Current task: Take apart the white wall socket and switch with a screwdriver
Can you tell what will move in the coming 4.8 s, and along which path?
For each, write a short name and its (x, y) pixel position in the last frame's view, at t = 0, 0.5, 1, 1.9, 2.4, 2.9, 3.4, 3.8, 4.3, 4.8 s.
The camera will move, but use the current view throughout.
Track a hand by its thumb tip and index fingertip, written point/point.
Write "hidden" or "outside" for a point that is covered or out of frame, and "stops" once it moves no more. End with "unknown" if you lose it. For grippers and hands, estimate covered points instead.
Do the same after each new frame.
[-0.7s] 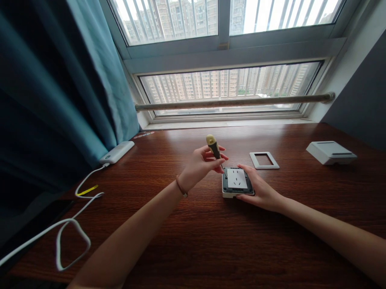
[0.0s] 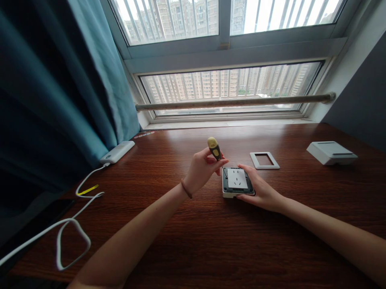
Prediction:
yellow and black screwdriver: (217, 153) (219, 153) (242, 184) (252, 166) stops
small metal screw: hidden hidden hidden hidden hidden hidden hidden (199, 156) (166, 165) (165, 165)
left hand: (229, 162)/(222, 158) (226, 159)/(224, 155) (237, 187)/(249, 184) (227, 180)/(228, 178) (228, 177)/(227, 179) (226, 178)/(226, 180) (225, 176)/(227, 177) (194, 157)/(196, 158) (164, 163)/(164, 166) (165, 163)/(166, 166)
right hand: (240, 196)/(238, 166) (239, 196)/(238, 166) (243, 194)/(242, 171) (246, 175)/(246, 170) stops

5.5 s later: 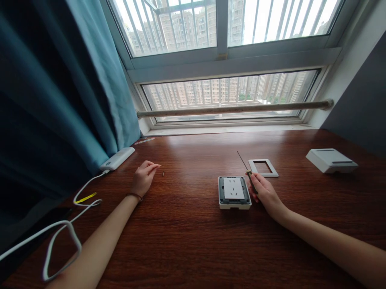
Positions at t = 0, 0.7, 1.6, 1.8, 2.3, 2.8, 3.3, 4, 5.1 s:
yellow and black screwdriver: (249, 174) (266, 155) (260, 156) (259, 157) (259, 159) (256, 161) (254, 162) (236, 157) (232, 152)
white socket module with grey frame: (233, 189) (233, 189) (234, 189) (235, 189) (235, 189) (235, 190) (234, 189) (234, 189) (229, 180)
white socket back box: (235, 205) (235, 205) (236, 204) (236, 205) (236, 205) (236, 205) (235, 206) (235, 206) (229, 193)
left hand: (158, 168)/(161, 167) (221, 184)/(225, 177) (236, 203)/(239, 180) (236, 197)/(238, 177) (234, 192)/(238, 180) (234, 193)/(238, 180) (257, 159)/(267, 147) (239, 152)/(237, 144) (245, 157)/(237, 149)
right hand: (251, 176)/(248, 182) (278, 150)/(281, 140) (254, 157)/(259, 149) (253, 159)/(258, 149) (252, 163)/(258, 153) (250, 167)/(252, 152) (247, 169)/(252, 155) (246, 212)/(244, 172) (238, 197)/(239, 165)

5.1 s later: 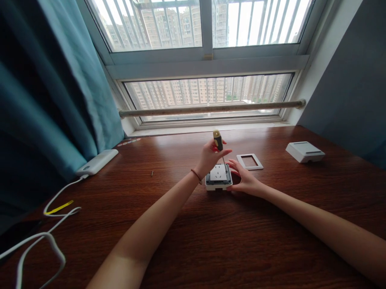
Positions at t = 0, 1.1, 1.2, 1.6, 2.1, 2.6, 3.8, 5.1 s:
left hand: (232, 151)/(225, 145) (236, 156)/(232, 148) (233, 152)/(231, 144) (229, 154)/(233, 148) (234, 152)/(230, 147) (230, 154)/(232, 147) (235, 156)/(227, 151) (230, 153)/(227, 142)

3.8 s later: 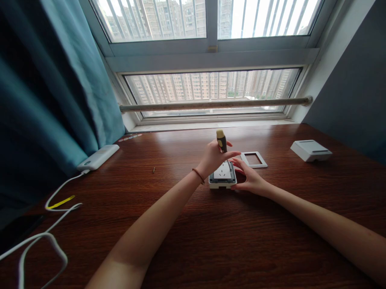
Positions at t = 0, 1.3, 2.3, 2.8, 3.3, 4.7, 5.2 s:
left hand: (240, 154)/(232, 148) (235, 150)/(232, 139) (234, 149)/(234, 142) (235, 151)/(230, 145) (234, 149)/(233, 142) (235, 151)/(232, 144) (232, 151)/(233, 140)

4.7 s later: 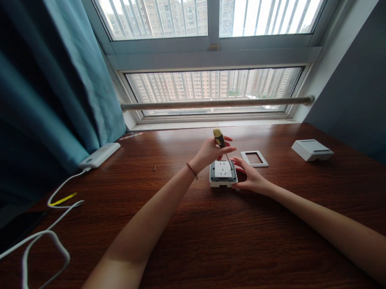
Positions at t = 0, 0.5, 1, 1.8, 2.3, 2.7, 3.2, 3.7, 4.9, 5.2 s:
yellow and black screwdriver: (223, 146) (227, 144) (226, 147) (227, 147) (227, 145) (228, 146) (224, 141) (242, 168) stops
left hand: (236, 149)/(234, 142) (233, 150)/(234, 138) (238, 151)/(235, 148) (237, 154)/(233, 143) (234, 151)/(234, 139) (239, 153)/(234, 149) (234, 141)/(228, 145) (241, 161)/(246, 160) (235, 171)/(232, 171) (234, 170)/(232, 170)
right hand: (233, 187)/(232, 158) (233, 188)/(232, 158) (233, 187)/(232, 158) (233, 187)/(231, 158) (233, 188)/(233, 158) (233, 188)/(233, 158) (234, 189)/(233, 158) (239, 172)/(238, 170) stops

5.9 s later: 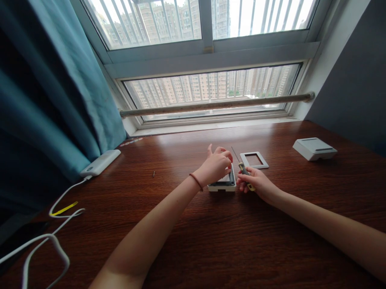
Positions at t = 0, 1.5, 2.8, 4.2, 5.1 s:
yellow and black screwdriver: (243, 169) (242, 169) (242, 170) (257, 164) (253, 168)
white socket module with grey frame: (224, 178) (224, 178) (224, 178) (221, 173) (218, 172)
small metal screw: (230, 171) (162, 171) hidden (165, 169) (165, 169)
left hand: (231, 170)/(230, 173) (163, 168)/(163, 170) (164, 171)/(160, 175) (220, 191)/(218, 161) (218, 187)/(218, 162)
right hand: (237, 175)/(240, 175) (237, 176)/(239, 175) (237, 176)/(239, 176) (265, 166)/(256, 163) (260, 171)/(252, 165)

